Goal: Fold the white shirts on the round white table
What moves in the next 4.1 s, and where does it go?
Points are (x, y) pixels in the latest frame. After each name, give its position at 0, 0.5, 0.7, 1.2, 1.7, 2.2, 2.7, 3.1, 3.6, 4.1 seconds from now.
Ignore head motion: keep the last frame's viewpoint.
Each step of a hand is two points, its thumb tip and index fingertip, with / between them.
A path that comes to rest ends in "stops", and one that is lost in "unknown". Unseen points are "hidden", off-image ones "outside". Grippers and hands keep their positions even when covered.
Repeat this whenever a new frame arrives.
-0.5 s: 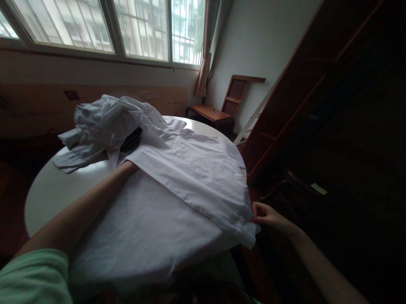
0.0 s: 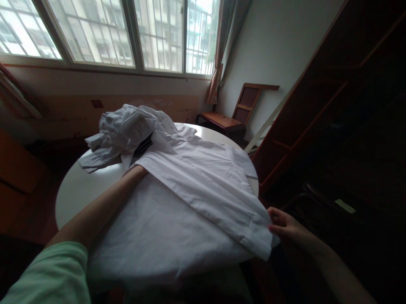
right hand: (269, 228)/(265, 220) (271, 228)/(261, 220) (271, 229)/(259, 221) (275, 233)/(259, 222) (271, 236)/(254, 224) (270, 229)/(256, 218) (264, 230)/(263, 234) (265, 224)/(270, 234) (267, 219)/(268, 226) (269, 220)/(275, 226)

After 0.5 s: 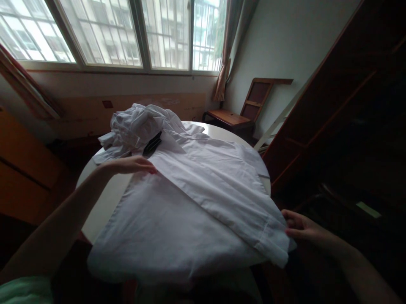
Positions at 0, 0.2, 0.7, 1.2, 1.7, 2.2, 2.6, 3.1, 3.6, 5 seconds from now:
right hand: (285, 231)/(274, 222) (285, 232)/(271, 222) (289, 236)/(271, 224) (285, 239)/(266, 225) (283, 232)/(268, 219) (277, 233)/(276, 236) (278, 227)/(283, 237) (280, 221)/(281, 228) (283, 223)/(289, 229) (278, 218)/(276, 216)

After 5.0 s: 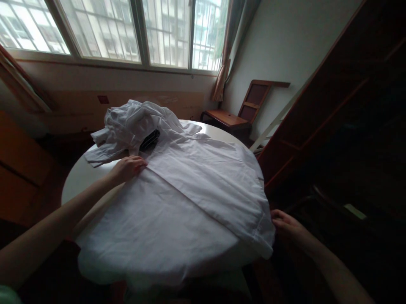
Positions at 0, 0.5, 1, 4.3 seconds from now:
left hand: (143, 167)/(147, 168) (170, 172)/(170, 162) (164, 157)/(167, 152) (122, 203)/(120, 197)
right hand: (270, 218)/(269, 217) (268, 179)/(259, 175) (253, 144)/(255, 138) (232, 182)/(232, 180)

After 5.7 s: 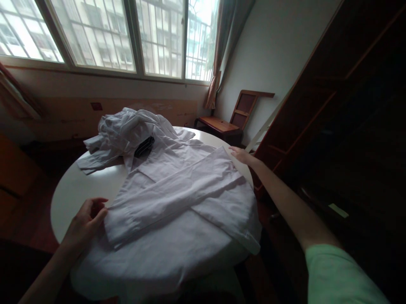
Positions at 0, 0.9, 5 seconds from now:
right hand: (229, 156)/(225, 151) (223, 150)/(223, 150) (241, 172)/(237, 172)

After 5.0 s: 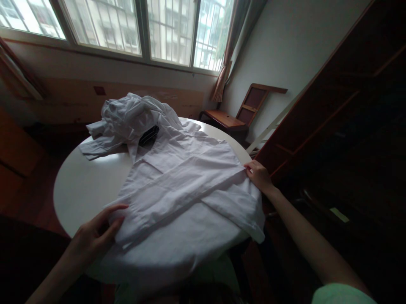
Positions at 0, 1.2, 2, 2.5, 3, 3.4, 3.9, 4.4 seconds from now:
right hand: (247, 169)/(243, 169) (249, 169)/(246, 170) (225, 142)/(221, 141) (226, 141)/(225, 143) (223, 156)/(221, 150) (222, 156)/(220, 151) (223, 157)/(221, 151) (220, 159)/(219, 152)

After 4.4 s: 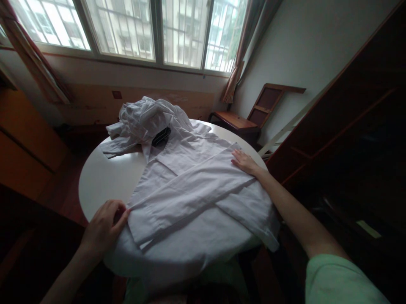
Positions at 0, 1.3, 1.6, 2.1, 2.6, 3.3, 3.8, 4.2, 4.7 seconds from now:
left hand: (130, 210)/(124, 214) (128, 219)/(125, 206) (133, 208)/(133, 203) (158, 159)/(160, 156) (180, 152)/(177, 145) (179, 152)/(176, 145) (173, 151)/(170, 142) (162, 167)/(158, 161) (163, 196)/(163, 174)
right hand: (230, 161)/(230, 154) (271, 208)/(264, 206) (270, 198)/(274, 198) (197, 165)/(194, 156) (203, 164)/(200, 158) (223, 148)/(232, 143) (206, 147)/(204, 145) (169, 151)/(170, 155) (168, 145)/(172, 143)

